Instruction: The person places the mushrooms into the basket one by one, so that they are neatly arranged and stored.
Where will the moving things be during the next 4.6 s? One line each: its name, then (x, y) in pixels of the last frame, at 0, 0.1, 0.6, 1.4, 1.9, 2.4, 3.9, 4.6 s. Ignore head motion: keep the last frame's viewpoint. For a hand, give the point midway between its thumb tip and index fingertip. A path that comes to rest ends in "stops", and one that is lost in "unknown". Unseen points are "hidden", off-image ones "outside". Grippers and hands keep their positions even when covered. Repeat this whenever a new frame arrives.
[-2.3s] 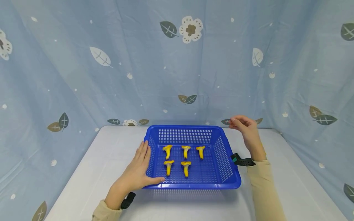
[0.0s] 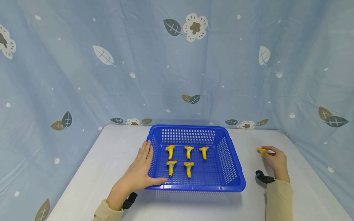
yellow chanterelle mushroom: (262, 152) (262, 153) (261, 157) (263, 147) (258, 141) (248, 137) (211, 145) (207, 162)
right hand: (265, 152) (265, 153) (262, 155) (265, 144) (259, 137) (251, 133) (209, 145) (207, 161)

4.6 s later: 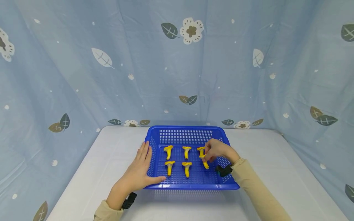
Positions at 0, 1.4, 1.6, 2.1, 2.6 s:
right hand: (205, 160) (204, 166) (202, 166) (201, 161) (210, 149)

